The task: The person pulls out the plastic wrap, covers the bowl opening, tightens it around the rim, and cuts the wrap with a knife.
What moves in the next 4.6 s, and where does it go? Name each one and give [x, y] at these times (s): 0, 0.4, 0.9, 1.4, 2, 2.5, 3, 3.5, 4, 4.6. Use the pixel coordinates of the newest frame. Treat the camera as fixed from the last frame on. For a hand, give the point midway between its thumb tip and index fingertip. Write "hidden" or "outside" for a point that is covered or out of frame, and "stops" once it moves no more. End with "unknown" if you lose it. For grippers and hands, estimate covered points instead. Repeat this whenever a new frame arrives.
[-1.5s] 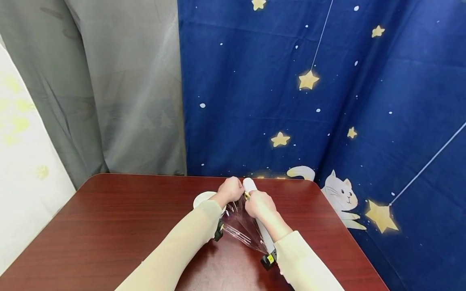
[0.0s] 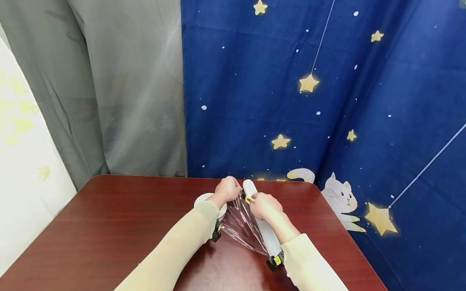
yellow and white utility knife: [250, 200] [250, 200] [252, 201] [252, 204] [260, 214] [267, 227] [271, 241] [275, 254] [278, 262] [280, 256]
left hand: [232, 190] [232, 189] [234, 188] [234, 186] [233, 185] [233, 184] [233, 184] [233, 183] [232, 183] [228, 179]
right hand: [248, 202] [249, 202] [250, 204] [251, 207] [259, 218] [265, 232] [271, 249] [277, 262] [279, 270] [281, 265]

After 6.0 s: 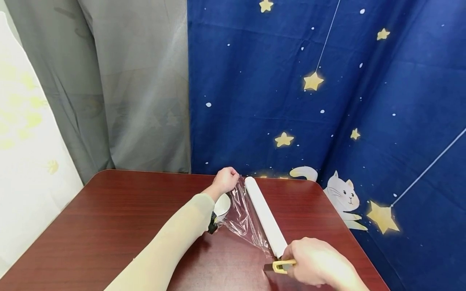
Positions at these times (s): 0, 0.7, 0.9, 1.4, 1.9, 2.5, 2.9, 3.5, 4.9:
yellow and white utility knife: [285, 264] [281, 231] [275, 219] [276, 208] [272, 202] [277, 202] [293, 195] [301, 211] [299, 215]
white bowl: [221, 206] [221, 206] [221, 206] [221, 206] [221, 206] [221, 206] [221, 206] [221, 206] [205, 209]
left hand: [232, 177] [228, 174] [225, 172] [218, 169] [202, 168] [187, 176] [185, 183] [184, 191] [204, 209]
right hand: [283, 273] [280, 241] [275, 229] [272, 219] [267, 211] [271, 201] [288, 196] [297, 211] [249, 198]

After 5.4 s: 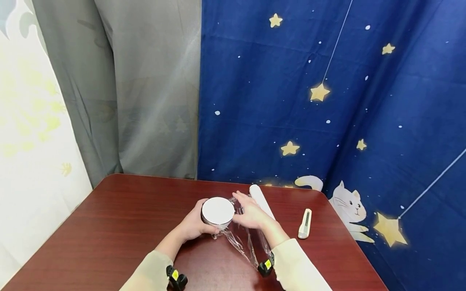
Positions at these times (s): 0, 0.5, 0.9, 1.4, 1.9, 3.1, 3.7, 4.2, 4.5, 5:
clear plastic wrap sheet: [239, 232] [238, 236] [235, 237] [236, 232] [233, 228] [226, 226] stops
right hand: [229, 205] [225, 215] [221, 217] [229, 226] [229, 223] [230, 218] [229, 221] [219, 225] [219, 226] [221, 231]

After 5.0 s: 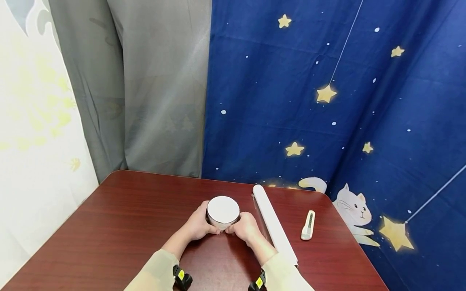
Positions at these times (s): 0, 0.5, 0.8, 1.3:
right hand: [225, 230] [225, 230] [228, 225] [231, 222]

